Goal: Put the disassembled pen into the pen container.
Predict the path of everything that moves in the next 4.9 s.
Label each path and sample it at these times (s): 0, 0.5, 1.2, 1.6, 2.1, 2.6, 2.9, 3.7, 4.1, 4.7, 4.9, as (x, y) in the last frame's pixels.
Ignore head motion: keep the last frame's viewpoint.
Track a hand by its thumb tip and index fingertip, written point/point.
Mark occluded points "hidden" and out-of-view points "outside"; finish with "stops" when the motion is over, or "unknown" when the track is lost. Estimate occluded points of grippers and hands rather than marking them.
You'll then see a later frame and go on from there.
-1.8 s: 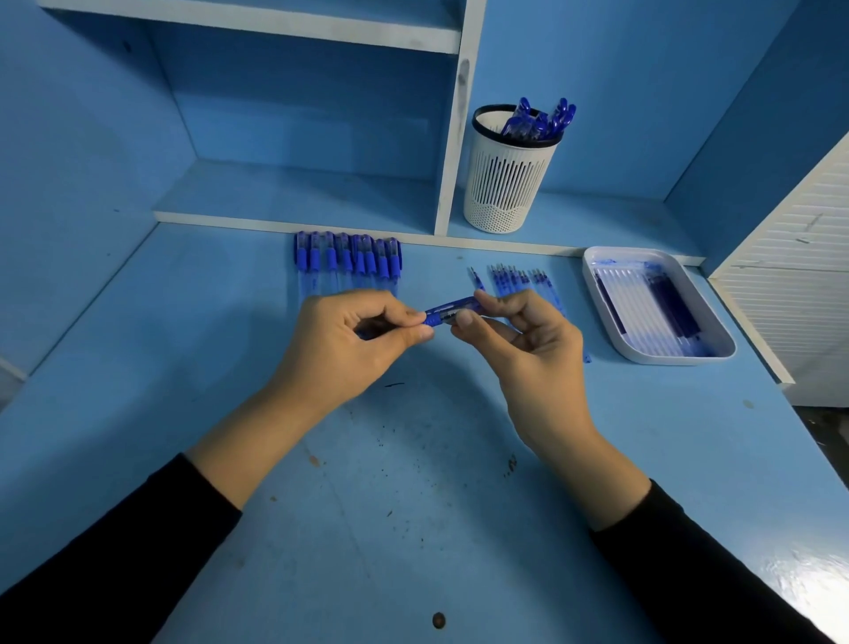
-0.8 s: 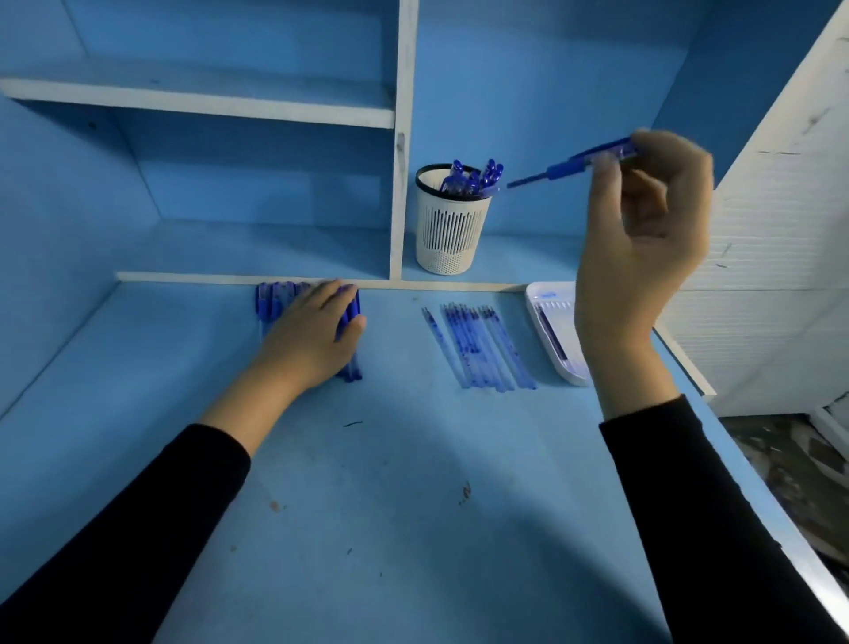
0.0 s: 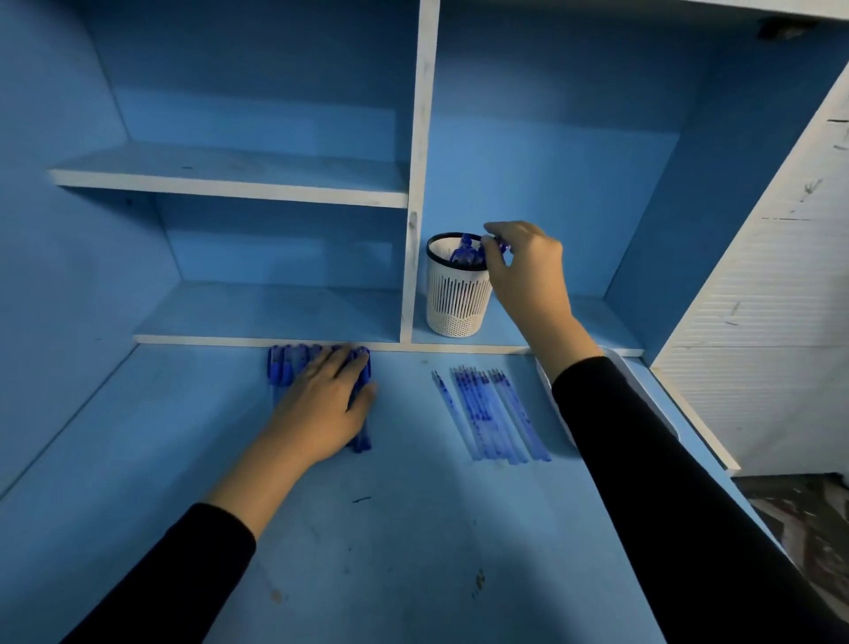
blue gel pen: (366, 385) (366, 385) (374, 399) (371, 401) (354, 432) (378, 465) (385, 477) (387, 479) (387, 475) (356, 455) (353, 453)
blue pen cap: (361, 361) (361, 361) (368, 362) (363, 354) (364, 352) (426, 409) (425, 428) (425, 428) (432, 417) (414, 440) (400, 454)
left hand: (371, 378)/(363, 342) (319, 405)/(318, 367) (321, 413)/(320, 371) (327, 392)/(332, 360) (370, 402)/(361, 356) (396, 455)/(406, 419) (402, 458)/(414, 430) (399, 457)/(418, 429) (399, 455)/(415, 412) (380, 435)/(379, 403) (375, 433)/(376, 403)
right hand: (492, 237)/(489, 228) (380, 410)/(375, 383) (390, 411)/(380, 398) (396, 411)/(391, 392) (378, 462)/(375, 429) (435, 422)/(437, 394) (435, 430)/(447, 434) (437, 420)/(451, 434) (446, 404)/(456, 414) (424, 443)/(427, 433) (412, 461)/(415, 451)

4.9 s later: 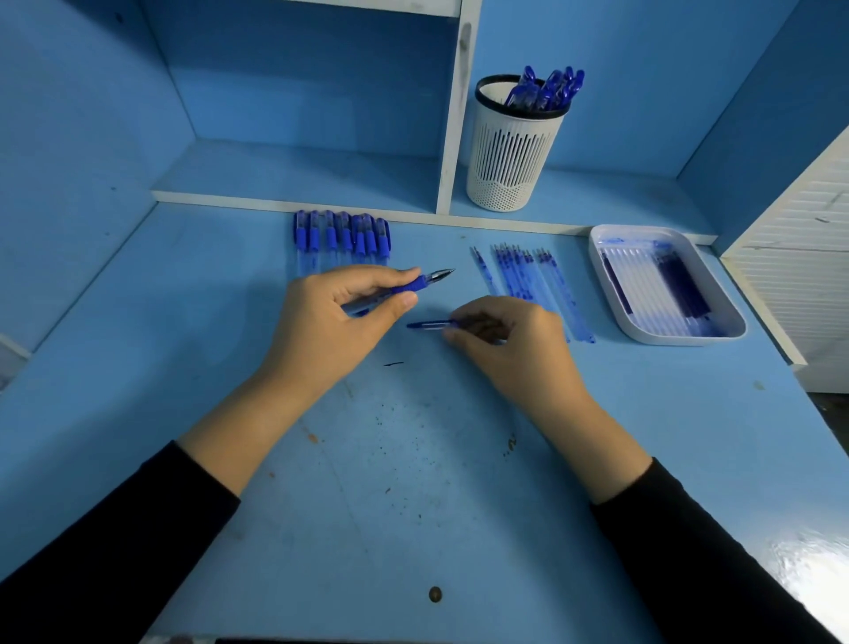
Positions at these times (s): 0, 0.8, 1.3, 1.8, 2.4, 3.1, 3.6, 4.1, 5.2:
blue gel pen: (393, 293) (397, 312) (396, 316) (396, 314) (396, 316) (391, 316) (395, 322) (391, 314) (436, 260)
silver pen tip cone: (442, 275) (453, 305) (449, 311) (449, 310) (448, 311) (470, 345) stops
near-empty pen refill: hidden hidden hidden hidden hidden (445, 315) (455, 323) (500, 293) (509, 272)
left hand: (410, 297)/(412, 264) (421, 314)/(428, 298) (422, 318)/(432, 302) (421, 318)/(432, 298) (420, 318)/(430, 299) (410, 318)/(420, 302) (416, 326)/(428, 308) (416, 315)/(424, 297) (454, 256)/(462, 238)
right hand: (447, 331)/(451, 321) (453, 317)/(456, 298) (453, 315)/(451, 310) (452, 308)/(456, 309) (456, 314)/(456, 310) (472, 348)/(474, 341) (482, 333)/(493, 324) (536, 286)/(541, 274) (502, 255)/(490, 241)

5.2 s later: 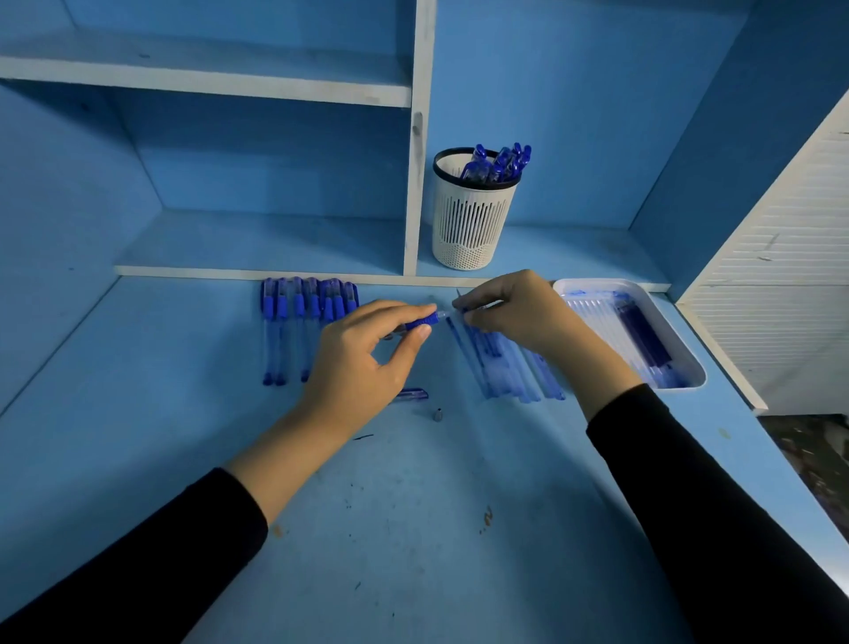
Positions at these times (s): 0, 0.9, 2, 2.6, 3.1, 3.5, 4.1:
blue gel pen: (402, 328) (404, 333) (415, 342) (415, 341) (414, 337) (402, 343) (382, 357)
near-empty pen refill: (472, 340) (432, 374) stops
full dark blue refill: hidden hidden (594, 335) (518, 310) (530, 293) (471, 319) (436, 344)
left hand: (419, 323)/(426, 305) (426, 332)/(431, 309) (436, 341)/(441, 316) (436, 339)/(441, 315) (435, 338)/(437, 315) (425, 341)/(428, 317) (407, 356)/(410, 331)
right hand: (468, 315)/(457, 302) (563, 300)/(551, 297) (592, 344)/(585, 343) (526, 304)/(534, 301) (514, 304)/(523, 298) (491, 321)/(496, 309) (461, 350)/(458, 330)

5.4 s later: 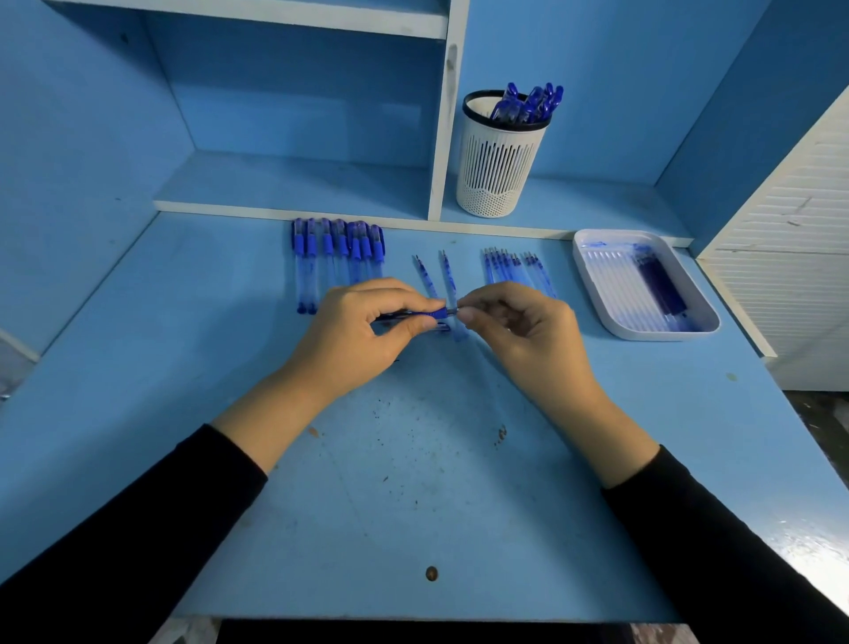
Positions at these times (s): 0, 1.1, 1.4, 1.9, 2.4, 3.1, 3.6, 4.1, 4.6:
blue gel pen: (401, 315) (401, 313) (399, 312) (399, 316) (372, 290) (370, 295) (388, 312) (393, 313) (441, 261)
blue pen cap: (439, 328) (439, 328) (439, 328) (439, 328) (439, 328) (434, 310) (435, 312) (437, 313) (496, 248)
silver pen tip cone: (455, 312) (458, 311) (456, 312) (456, 317) (419, 281) (414, 285) (435, 308) hidden hidden
left hand: (430, 317)/(437, 300) (428, 319)/(430, 303) (424, 319)/(427, 303) (425, 321)/(425, 307) (392, 295)/(398, 275) (389, 300)/(394, 281) (405, 321)/(411, 305) (411, 319)/(419, 301) (404, 267)/(410, 236)
right hand: (462, 312)/(462, 310) (449, 321)/(455, 310) (452, 318)/(455, 307) (449, 323)/(455, 315) (441, 323)/(441, 304) (453, 308)/(436, 301) (450, 301)/(443, 301) (446, 304)/(437, 303) (499, 252)/(523, 243)

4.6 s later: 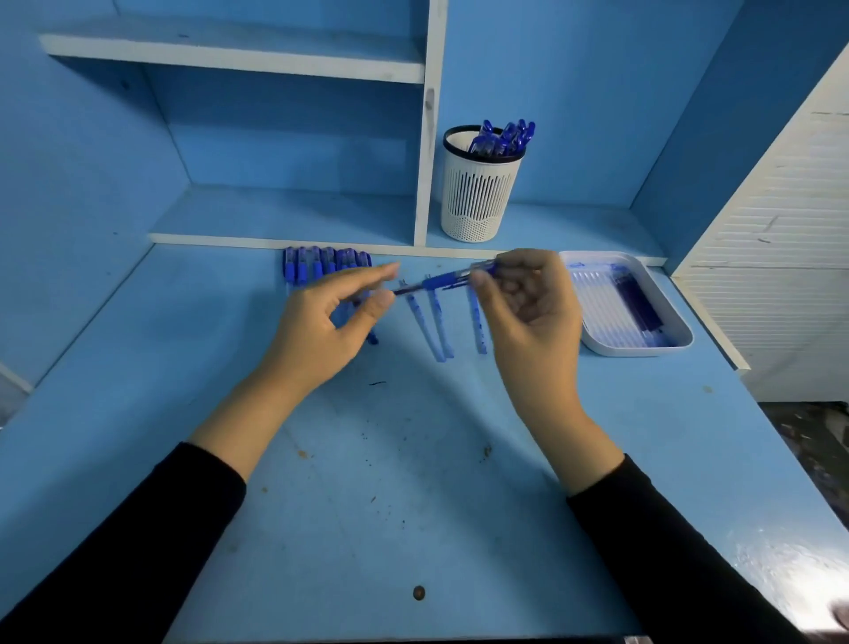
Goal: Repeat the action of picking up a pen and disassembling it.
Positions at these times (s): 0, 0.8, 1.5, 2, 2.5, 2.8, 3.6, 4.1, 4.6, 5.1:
blue gel pen: (424, 285) (505, 117) (483, 124) stops
blue pen cap: (475, 272) (524, 84) (491, 103) stops
near-empty pen refill: (440, 323) (440, 323) (440, 323) (425, 282) hidden hidden hidden hidden hidden hidden
near-empty pen refill: (423, 324) (423, 324) (423, 324) (406, 285) hidden hidden hidden hidden hidden hidden
blue gel pen: (366, 263) (366, 263) (366, 263) (366, 263) (366, 263) (366, 263) (362, 286) (377, 288) (374, 288) (389, 338)
blue pen cap: (365, 259) (365, 259) (365, 259) (365, 259) (365, 259) (365, 259) (363, 263) (381, 269) (395, 238) (435, 328)
left hand: (389, 292)/(394, 263) (370, 280)/(361, 247) (367, 280)/(364, 255) (368, 308)/(365, 274) (368, 304)/(364, 273) (367, 301)/(365, 270) (322, 290)/(315, 258) (335, 271)/(335, 244) (390, 278)/(386, 248) (412, 354)/(420, 324)
right hand: (477, 276)/(499, 268) (528, 89)/(529, 79) (443, 245)/(439, 229) (420, 324)/(406, 308) (467, 310)/(457, 293) (452, 302)/(447, 284) (385, 297)/(369, 287) (404, 297)/(395, 282) (410, 319)/(405, 288) (442, 326)/(447, 323)

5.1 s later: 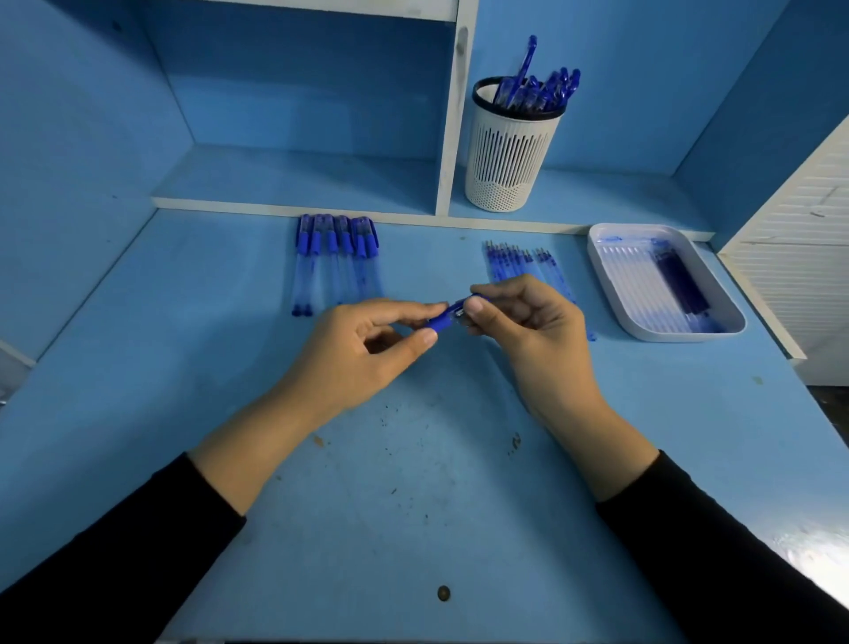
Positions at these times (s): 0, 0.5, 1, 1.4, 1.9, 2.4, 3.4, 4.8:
blue gel pen: (427, 329) (434, 332) (396, 296) (384, 300) (400, 325) (398, 323) (398, 325) (397, 330)
blue pen cap: (462, 308) (478, 300) (462, 285) (437, 328) (447, 337) stops
silver pen tip cone: hidden hidden (439, 267) (435, 284) (452, 317) (453, 317) (456, 319) (470, 327)
left hand: (436, 336)/(446, 304) (434, 335)/(457, 294) (407, 295)/(417, 263) (402, 298)/(414, 277) (425, 321)/(434, 308) stops
right hand: (470, 306)/(475, 303) (490, 300)/(501, 303) (482, 294)/(485, 291) (454, 337)/(451, 330) (460, 320)/(458, 317) (461, 310)/(459, 319) (455, 324)/(457, 307) (466, 335)/(472, 309)

